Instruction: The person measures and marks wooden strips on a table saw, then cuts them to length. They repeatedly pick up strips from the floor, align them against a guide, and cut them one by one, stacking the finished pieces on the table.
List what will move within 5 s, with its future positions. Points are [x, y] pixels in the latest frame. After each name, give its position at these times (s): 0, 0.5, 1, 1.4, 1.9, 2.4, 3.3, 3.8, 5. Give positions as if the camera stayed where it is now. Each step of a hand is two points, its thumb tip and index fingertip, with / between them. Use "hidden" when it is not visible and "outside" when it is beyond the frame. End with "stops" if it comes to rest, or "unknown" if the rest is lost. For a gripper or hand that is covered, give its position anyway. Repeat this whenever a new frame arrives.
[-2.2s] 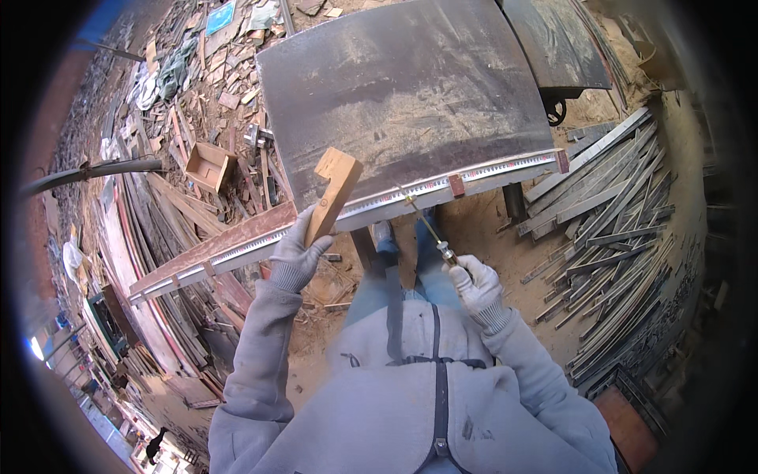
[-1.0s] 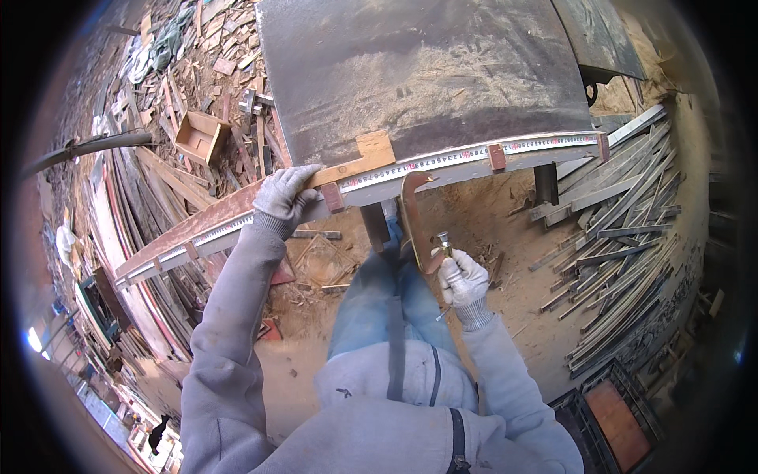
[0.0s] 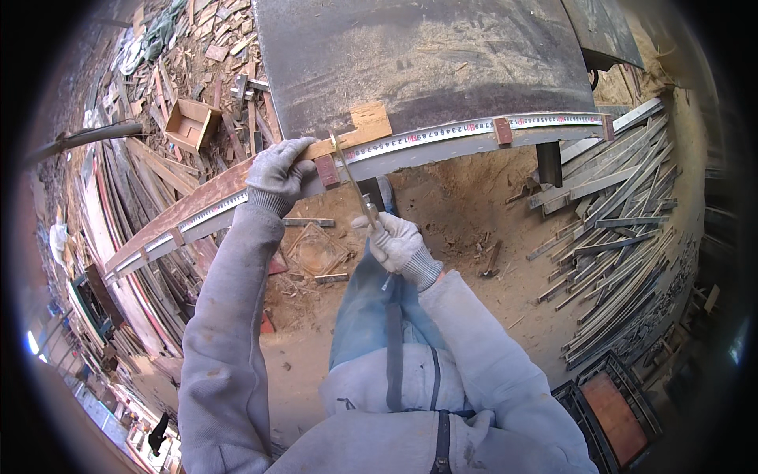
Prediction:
notched wooden stop block: [354, 130] [354, 131] [357, 130] [360, 139] [364, 154] stops
metal C-clamp: [354, 184] [341, 173] [345, 177] [348, 186] [350, 200] stops
left hand: [313, 160]/[310, 139] [311, 161]/[311, 137] [311, 161]/[317, 137] [313, 171]/[319, 145] [316, 184]/[326, 159] stops
right hand: [370, 223]/[355, 226] [352, 206]/[346, 215] [363, 228]/[361, 218] [359, 237]/[354, 229] [356, 254]/[356, 242] [371, 262]/[361, 255] [368, 265]/[361, 261] [369, 265]/[360, 271] [382, 261]/[367, 281]

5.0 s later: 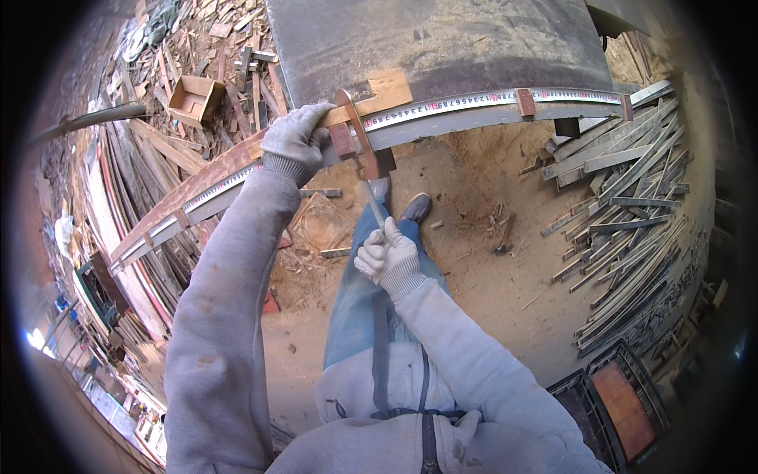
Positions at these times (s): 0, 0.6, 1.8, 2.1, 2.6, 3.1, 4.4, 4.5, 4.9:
notched wooden stop block: [372, 97] [373, 100] [370, 98] [364, 88] [359, 88] [364, 92] [375, 99] stops
metal C-clamp: [362, 147] [359, 151] [353, 160] [347, 151] [342, 149] [332, 149] [340, 147] [341, 146] [373, 142]
left hand: [319, 128]/[328, 105] [320, 133]/[329, 108] [318, 130]/[324, 105] [312, 124]/[316, 102] [308, 125]/[314, 103] [314, 127]/[316, 104] [321, 139]/[330, 111] [322, 138]/[331, 112] [318, 140]/[347, 102]
right hand: [394, 217]/[377, 236] [362, 223]/[371, 220] [364, 218]/[359, 216] [370, 227]/[374, 200] [354, 209]/[354, 210] [357, 213]/[367, 207] [364, 185]/[378, 188] [366, 182]/[371, 188] [374, 184]/[373, 196]

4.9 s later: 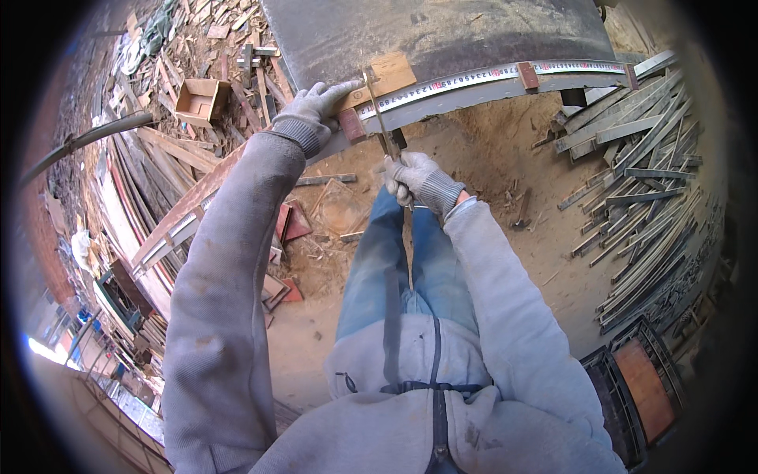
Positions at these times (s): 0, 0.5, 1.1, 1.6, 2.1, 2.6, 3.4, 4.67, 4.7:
metal C-clamp: [381, 122] [384, 126] [390, 134] [398, 128] [398, 127] [399, 125] [398, 126] [364, 119] [364, 119]
left hand: [327, 125]/[352, 86] [365, 111]/[357, 83] [372, 108]/[359, 85] stops
right hand: [385, 163]/[385, 174] [388, 159]/[385, 169] [423, 189]/[412, 190] [405, 203]/[411, 191] [420, 193]/[407, 196] [425, 185]/[400, 201] [383, 203]/[420, 165] [394, 170]/[400, 175] [394, 170]/[400, 175]

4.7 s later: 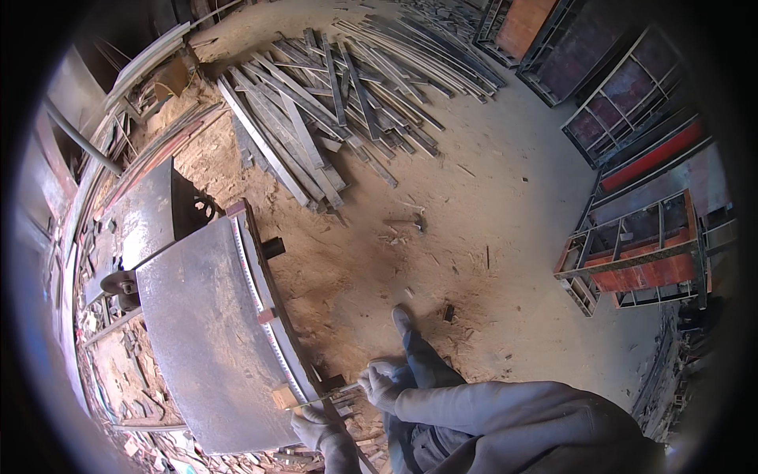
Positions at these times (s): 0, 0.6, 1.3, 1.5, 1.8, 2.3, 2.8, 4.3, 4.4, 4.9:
long dark plywood strip: hidden hidden hidden hidden hidden hidden [423, 46] [412, 56] [413, 57] [425, 65]
medium black plywood strip: hidden hidden hidden hidden hidden hidden [440, 47] [419, 68] stops
left hand: [305, 406]/[296, 414] [306, 406]/[301, 413] [304, 395]/[290, 405] [373, 335]/[354, 343] [429, 272]/[416, 284] [476, 157]/[474, 158] [476, 135]/[473, 135] [434, 99]/[424, 101] [434, 94]/[426, 97] [404, 96]/[392, 93]
right hand: [358, 381]/[363, 375] [356, 380]/[365, 375] [441, 328]/[444, 328] [514, 288]/[512, 290] [543, 256]/[542, 262] [569, 196]/[567, 200] [548, 142]/[549, 146] [445, 102]/[444, 92] [448, 100]/[447, 93] [447, 88]/[446, 87]

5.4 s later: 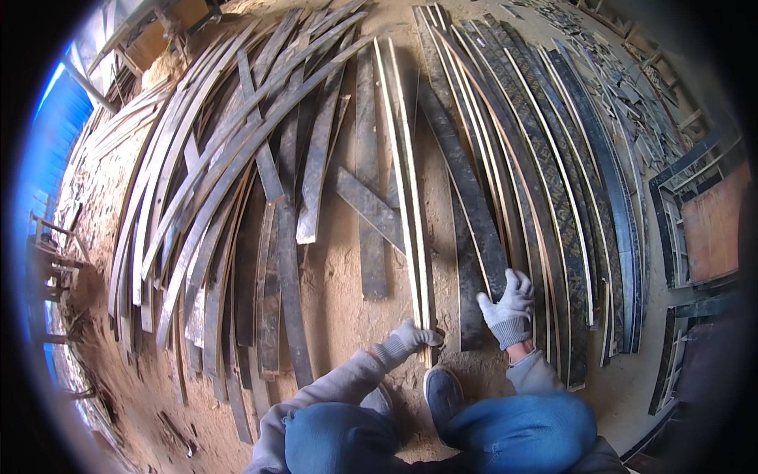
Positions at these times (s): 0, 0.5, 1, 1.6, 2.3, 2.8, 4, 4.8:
long dark plywood strip: [415, 196] [448, 181] [464, 194] [430, 181] [437, 182] [419, 191] [441, 187] [383, 178]
long dark plywood strip: [402, 196] [436, 181] [452, 194] [420, 181] [429, 181] [409, 191] [433, 187] [378, 178]
long dark plywood strip: [368, 178] [368, 178] [368, 178] [400, 181] [414, 182] [400, 194] [427, 185] [373, 179]
long dark plywood strip: [317, 154] [317, 154] [317, 154] [317, 154] [321, 125] [387, 204] [412, 193] [367, 180]
short grey plywood offcut: [374, 212] [374, 212] [325, 255] [311, 281] [311, 281] [311, 281] hidden hidden
short dark plywood strip: [335, 142] [335, 142] [335, 142] [335, 142] [335, 142] [335, 142] [344, 91] [334, 215]
short dark plywood strip: hidden hidden hidden [352, 140] [352, 140] [352, 140] [352, 140] [343, 211]
left hand: [442, 340]/[436, 331] [403, 247]/[352, 242] [347, 274]/[319, 249] [441, 332]/[429, 317] [311, 224]/[291, 209] [427, 370]/[396, 324] [362, 154]/[338, 160] [327, 290]/[339, 280]
right hand: [476, 299]/[507, 269] [457, 304]/[466, 292] [472, 320]/[471, 317] [424, 289]/[430, 287] [441, 300]/[420, 298] [413, 308]/[421, 318] [445, 362]/[446, 342] [394, 276]/[413, 251]

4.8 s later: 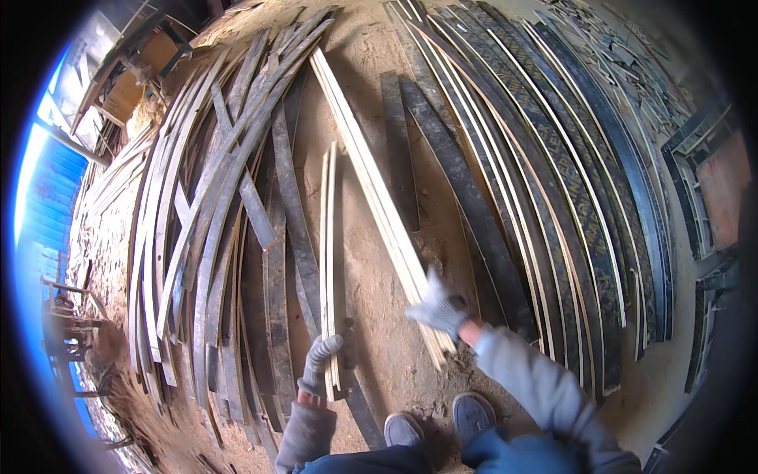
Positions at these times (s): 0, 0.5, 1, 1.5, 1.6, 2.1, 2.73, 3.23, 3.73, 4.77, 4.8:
long dark plywood strip: [381, 201] [362, 224] stops
long dark plywood strip: [375, 204] [350, 226] stops
long dark plywood strip: [370, 206] [342, 229] stops
long dark plywood strip: [364, 209] [335, 231] stops
medium black plywood strip: [470, 201] [470, 201] [429, 200] [356, 237] [361, 263] [379, 251] [394, 283] [422, 308] [413, 318] [426, 325] [426, 325]
short dark plywood strip: [399, 148] [399, 148] [399, 148] [399, 148] [399, 148] [399, 160] [398, 253] [414, 277] [405, 293] [422, 307] [422, 307]
short dark plywood strip: [324, 273] [311, 288] [312, 300] [311, 292] [312, 284] [336, 276] [340, 307] [399, 278] [392, 314] [411, 318] [411, 318]
short dark plywood strip: [334, 267] [319, 281] [321, 294] [319, 287] [329, 280] [345, 272] [347, 301] [407, 275] [398, 305] [416, 311] [416, 312]
long plywood strip with yellow lettering: [537, 172] [537, 172] [537, 172] [537, 172] [537, 172] [537, 172] [537, 172] [537, 172] [537, 172] [561, 224] [561, 227]
left hand: [337, 341]/[349, 324] [348, 360]/[342, 346] [356, 367]/[351, 348] [365, 359]/[357, 337] [376, 350]/[372, 333] [390, 344]/[385, 329] [378, 345]/[379, 332] [423, 349]/[417, 330] [406, 367]/[425, 356] [399, 366]/[421, 356] [398, 366]/[421, 356]
right hand: [409, 310]/[426, 277] [485, 294]/[519, 258] [430, 287]/[449, 260] [388, 350]/[396, 314] [388, 344]/[384, 321] [412, 243]/[437, 216] [410, 347]/[435, 295] [435, 376]/[446, 334] [534, 296]/[575, 268] [561, 345]/[584, 311] [561, 354]/[583, 319]

